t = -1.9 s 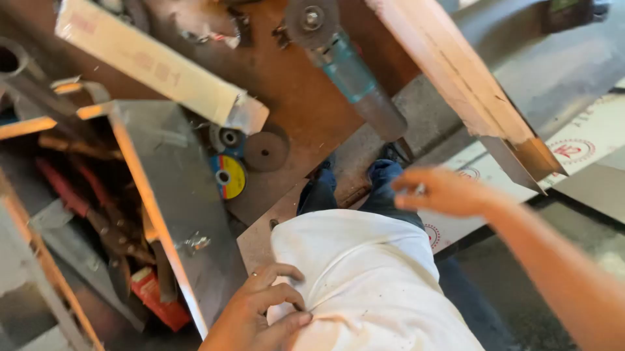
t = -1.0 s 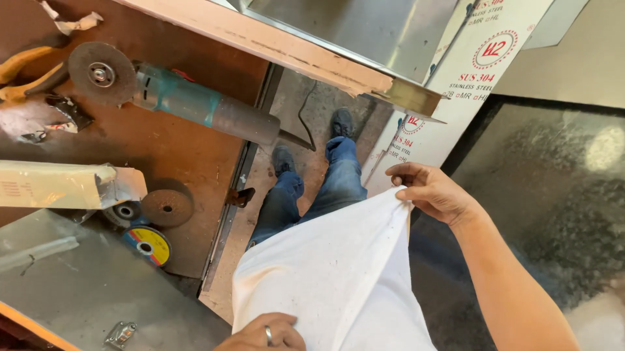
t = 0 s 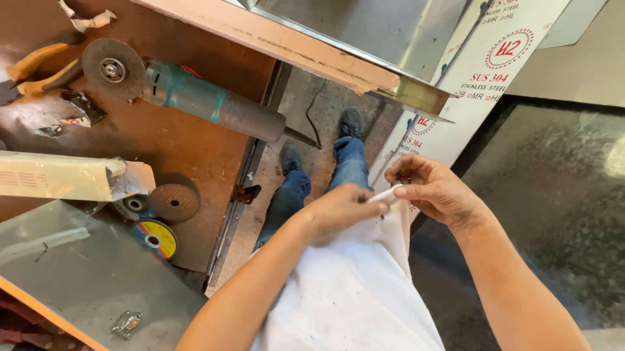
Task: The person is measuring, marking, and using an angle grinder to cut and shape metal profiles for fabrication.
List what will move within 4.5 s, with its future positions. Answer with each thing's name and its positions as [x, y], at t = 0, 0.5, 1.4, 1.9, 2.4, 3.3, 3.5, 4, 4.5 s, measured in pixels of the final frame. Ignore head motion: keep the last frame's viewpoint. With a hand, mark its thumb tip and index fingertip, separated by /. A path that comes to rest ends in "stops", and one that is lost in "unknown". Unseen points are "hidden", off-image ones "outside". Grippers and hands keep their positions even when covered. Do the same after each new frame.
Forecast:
teal angle grinder: [195, 97] [195, 97] [195, 97] [195, 97] [102, 117] [468, 138] [520, 163] [517, 173] [515, 155]
left hand: [389, 212]/[378, 212] [378, 175]/[383, 183] [263, 272]/[261, 265] [249, 250]/[235, 238] [170, 117]/[139, 143] [446, 217]/[425, 156] [497, 232]/[458, 177] [499, 218]/[470, 210] [483, 131]/[471, 165]
right hand: [399, 192]/[394, 173] [416, 221]/[396, 208] unknown

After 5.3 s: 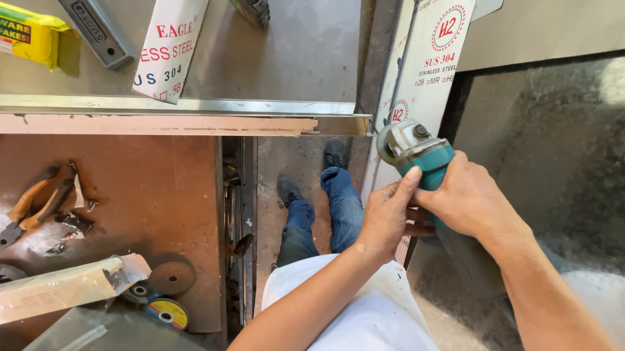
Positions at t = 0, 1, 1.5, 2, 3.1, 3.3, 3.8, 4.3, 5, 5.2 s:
teal angle grinder: [444, 195] [447, 188] [443, 182] [451, 189] [443, 206] [439, 207] [440, 208] [440, 207] [432, 209] [430, 211]
left hand: [412, 172]/[426, 194] [423, 164]/[438, 187] [417, 162]/[434, 182] [426, 169]/[443, 192] [421, 181]/[432, 206] [419, 182]/[429, 206] [417, 181]/[428, 204] [421, 180]/[430, 204] [414, 183]/[424, 207] [412, 184]/[421, 207]
right hand: [415, 187]/[453, 174] [417, 178]/[427, 173] [406, 179]/[421, 163] [423, 186]/[433, 171] [418, 195]/[447, 184] [414, 195]/[441, 185] [416, 196]/[443, 183] [421, 195]/[451, 186] [412, 194]/[441, 184] [413, 197]/[447, 189]

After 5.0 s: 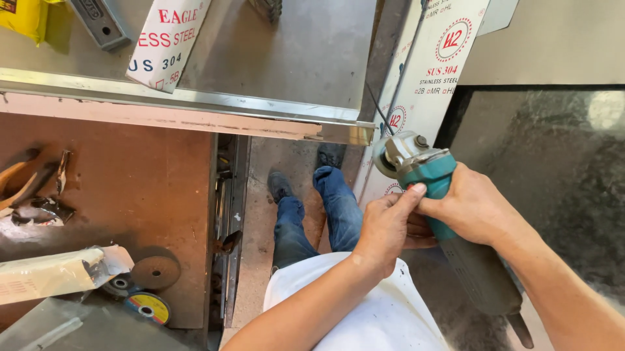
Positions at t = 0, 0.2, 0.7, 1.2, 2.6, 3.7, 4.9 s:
teal angle grinder: [447, 216] [446, 219] [453, 216] [463, 198] [430, 190] [402, 180] [345, 226]
left hand: [418, 186]/[427, 210] [416, 187]/[424, 210] [413, 188]/[425, 209] [334, 149]/[340, 134] [445, 250]/[413, 206] [414, 245]/[401, 206] outside/[342, 280]
right hand: [415, 197]/[441, 186] [415, 200]/[447, 191] [416, 195]/[439, 178] [438, 195]/[457, 176] [396, 194]/[399, 188] [377, 223]/[387, 176] [331, 312]/[311, 255]

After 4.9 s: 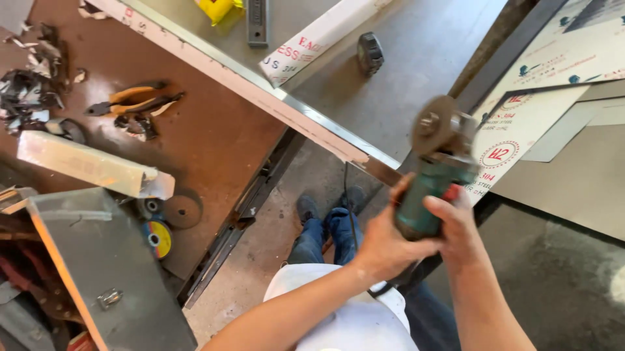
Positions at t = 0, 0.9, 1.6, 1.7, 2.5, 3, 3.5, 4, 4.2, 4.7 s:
teal angle grinder: [426, 195] [223, 184] [243, 200] stops
short steel channel with white printed film: [332, 27] [332, 27] [361, 35] [355, 14] [481, 45] [485, 73] [475, 83] stops
left hand: [441, 250]/[423, 210] [245, 192]/[229, 208] [252, 224]/[237, 239] [269, 254]/[259, 267] [457, 138]/[430, 139] [433, 174]/[418, 164] [429, 173]/[423, 168] [427, 168]/[419, 166] [427, 177]/[418, 166] [427, 205]/[412, 184]
right hand: [425, 204]/[412, 182] [394, 73]/[404, 68] [383, 4]/outside outside outside [544, 18]/[509, 22] [520, 34]/[493, 26] [511, 31]/[485, 25] [512, 34]/[485, 24] [511, 37]/[486, 27]

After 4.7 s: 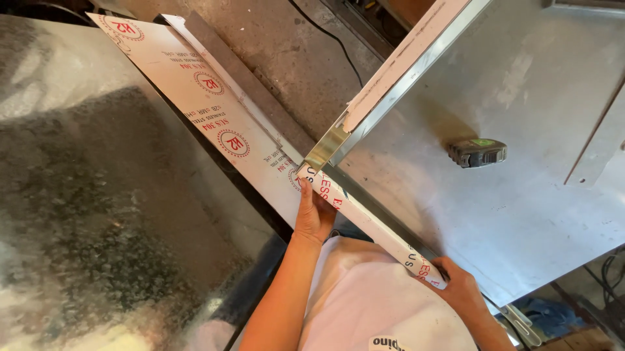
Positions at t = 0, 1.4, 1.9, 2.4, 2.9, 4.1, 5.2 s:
short steel channel with white printed film: [391, 240] [372, 231] [343, 231] [331, 231] [361, 227] [538, 233] [500, 242]
left hand: [302, 181]/[324, 169] [300, 172]/[278, 159] [290, 164]/[278, 158] [286, 171]/[285, 164] [335, 229]/[347, 208] [576, 260]/[559, 232] [541, 268]/[539, 236]
right hand: [415, 279]/[431, 265] [407, 269]/[415, 247] [342, 242]/[358, 229] [342, 246]/[358, 240] [393, 274]/[398, 245] outside outside

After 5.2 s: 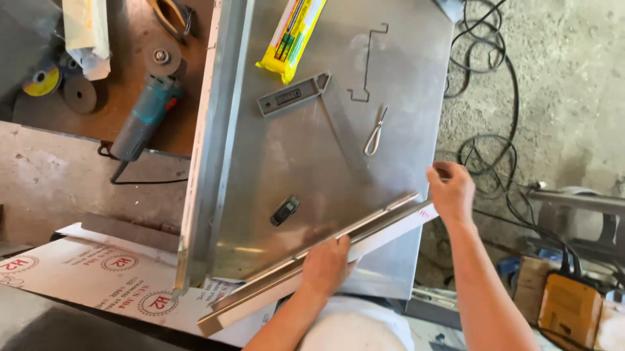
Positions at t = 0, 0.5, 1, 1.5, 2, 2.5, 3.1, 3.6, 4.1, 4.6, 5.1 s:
short steel channel with white printed film: [320, 265] [321, 263] [323, 261] [324, 259] [305, 260] [302, 263] [300, 263] [305, 265] [308, 266] [326, 261] [343, 272]
small flat metal scrap: [449, 10] [449, 10] [448, 21] [487, 196] [465, 202] [436, 218] [431, 219] [444, 223] [436, 225] [462, 228] [461, 240]
right hand: [432, 169]/[437, 165] [435, 38]/[455, 30] [454, 56]/[456, 58] [481, 193]/[480, 184] [446, 187]/[446, 180] [419, 200]/[413, 196] [414, 203]/[409, 198] [424, 208]/[428, 207] [412, 209]/[416, 212] [439, 190]/[440, 192] [438, 222]/[434, 225]

